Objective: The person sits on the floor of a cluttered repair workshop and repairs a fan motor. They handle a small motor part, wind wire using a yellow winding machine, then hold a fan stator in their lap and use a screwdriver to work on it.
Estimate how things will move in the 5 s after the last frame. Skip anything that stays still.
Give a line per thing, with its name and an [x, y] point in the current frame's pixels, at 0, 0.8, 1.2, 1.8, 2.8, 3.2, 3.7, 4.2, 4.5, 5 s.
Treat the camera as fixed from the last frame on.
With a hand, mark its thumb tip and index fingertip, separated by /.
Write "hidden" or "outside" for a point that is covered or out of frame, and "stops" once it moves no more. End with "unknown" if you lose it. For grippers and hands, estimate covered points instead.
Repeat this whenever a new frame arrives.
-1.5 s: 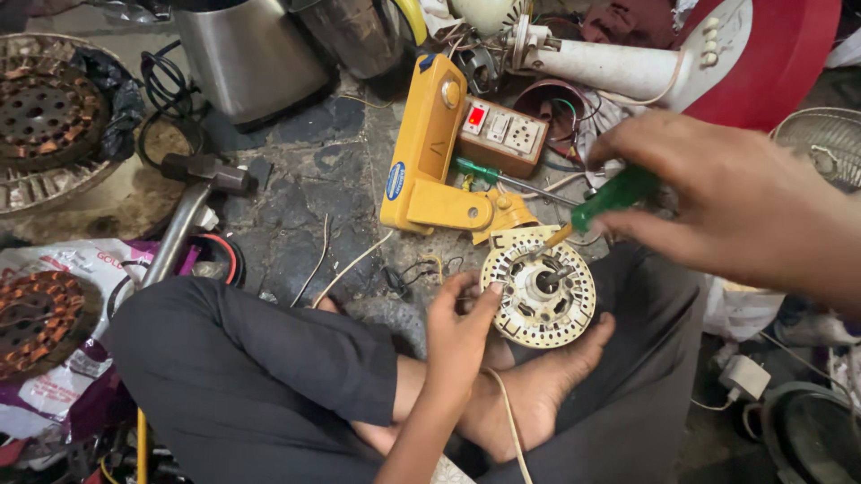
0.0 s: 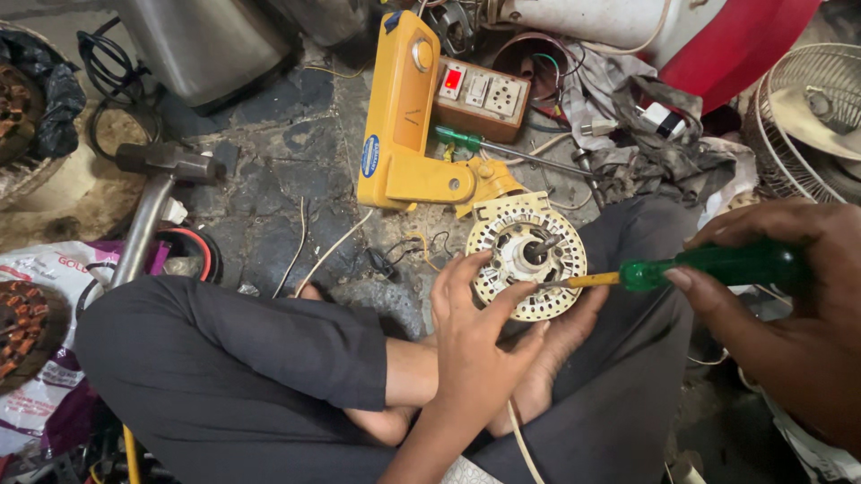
green-handled screwdriver with yellow shaft: [659, 274] [639, 269] [639, 266] [607, 273] [620, 261] [614, 243] [613, 269] [608, 275] [638, 248] [690, 215]
left hand: [540, 328]/[529, 290] [541, 328]/[530, 288] [540, 329]/[529, 289] [515, 303]/[474, 277] [592, 296]/[567, 264] [578, 287]/[566, 258] [550, 291]/[559, 268] [450, 267]/[446, 250] [506, 300]/[476, 248] [539, 294]/[561, 166]
right hand: [688, 278]/[747, 227] [657, 270]/[705, 218] [657, 261]/[696, 208] [629, 293]/[598, 252] [624, 287]/[615, 192] [688, 237]/[641, 190] [712, 296]/[618, 257] [618, 304]/[605, 241] [663, 255]/[671, 191] [723, 202]/[766, 164]

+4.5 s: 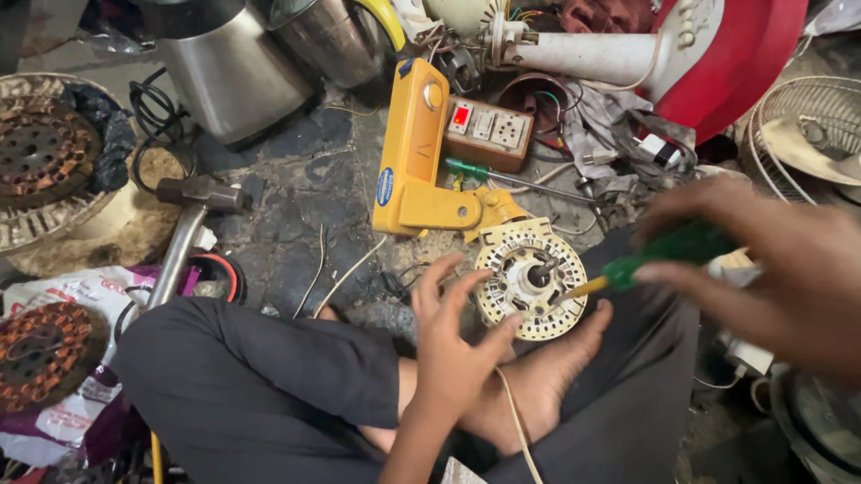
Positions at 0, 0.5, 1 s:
green-handled screwdriver with yellow shaft: [635, 270] [684, 240] [678, 244]
left hand: [514, 322]/[484, 272] [546, 316]/[562, 195] [543, 312]/[575, 210]
right hand: [658, 277]/[662, 218] [714, 227]/[750, 192] [713, 231]/[753, 196]

